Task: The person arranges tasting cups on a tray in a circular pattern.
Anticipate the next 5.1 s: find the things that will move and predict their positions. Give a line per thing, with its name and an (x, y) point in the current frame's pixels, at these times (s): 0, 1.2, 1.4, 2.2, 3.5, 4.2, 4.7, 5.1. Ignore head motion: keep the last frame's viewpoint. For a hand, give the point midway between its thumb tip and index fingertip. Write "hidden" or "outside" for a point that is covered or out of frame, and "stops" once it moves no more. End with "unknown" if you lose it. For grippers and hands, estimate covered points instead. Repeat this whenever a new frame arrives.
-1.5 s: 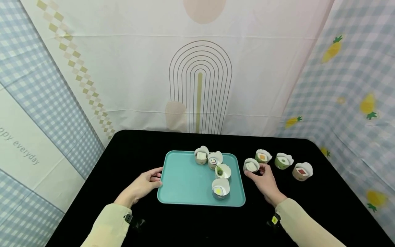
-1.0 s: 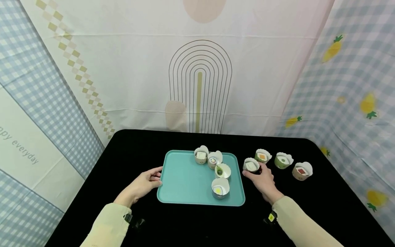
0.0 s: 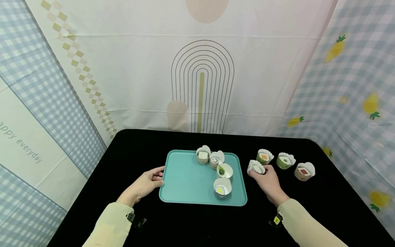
paper cup with white square sample: (256, 169) (242, 165) (236, 167) (211, 179) (204, 187) stops
right hand: (256, 169) (239, 163) (233, 166) (207, 178) (205, 186) (206, 187) (212, 176) (236, 165)

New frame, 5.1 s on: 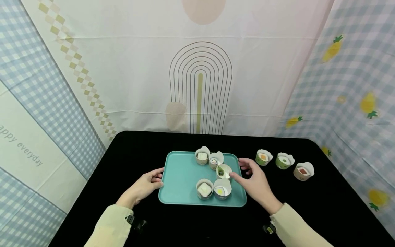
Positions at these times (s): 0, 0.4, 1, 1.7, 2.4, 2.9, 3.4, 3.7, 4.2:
green paper cup with orange sample: (264, 158) (264, 158) (264, 158) (264, 156) (260, 158) (259, 159) (260, 158) (254, 156) (240, 156)
right hand: (235, 166) (258, 162) (269, 159) (266, 154) (261, 158) (260, 158) (260, 157) (253, 156) (237, 157)

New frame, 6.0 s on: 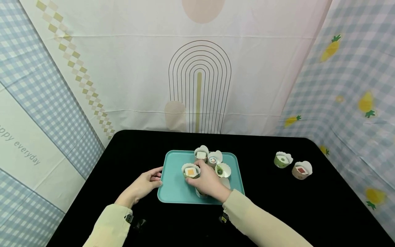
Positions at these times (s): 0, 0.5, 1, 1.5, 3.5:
green paper cup with orange sample: (191, 172) (191, 176) (190, 180) stops
right hand: (190, 172) (190, 171) (190, 176) (189, 177) (300, 159)

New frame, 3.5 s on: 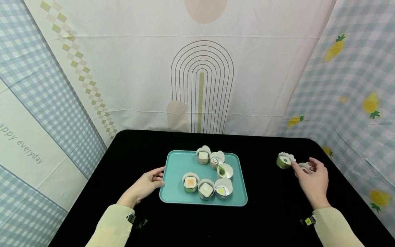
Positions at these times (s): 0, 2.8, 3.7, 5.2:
tan paper cup with red sample: (305, 169) (309, 168) (268, 152) (195, 159)
right hand: (303, 160) (304, 168) (267, 150) (194, 159)

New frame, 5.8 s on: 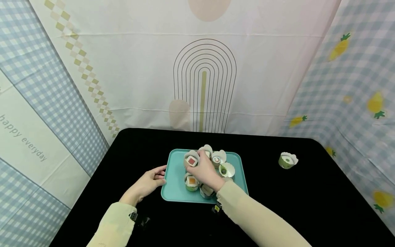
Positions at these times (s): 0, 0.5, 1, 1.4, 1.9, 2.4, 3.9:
tan paper cup with red sample: (192, 161) (190, 163) (189, 165) (188, 167) (185, 168) stops
right hand: (192, 160) (190, 162) (189, 164) (190, 163) (187, 164) (186, 164) (268, 151)

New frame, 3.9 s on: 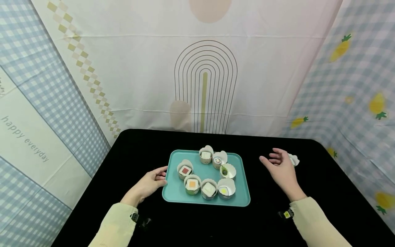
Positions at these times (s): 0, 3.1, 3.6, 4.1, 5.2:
green paper cup with green-dotted sample: (293, 160) (287, 161) (287, 161) (287, 159) (263, 172)
right hand: (269, 152) (287, 163) (287, 162) (290, 160) (263, 161)

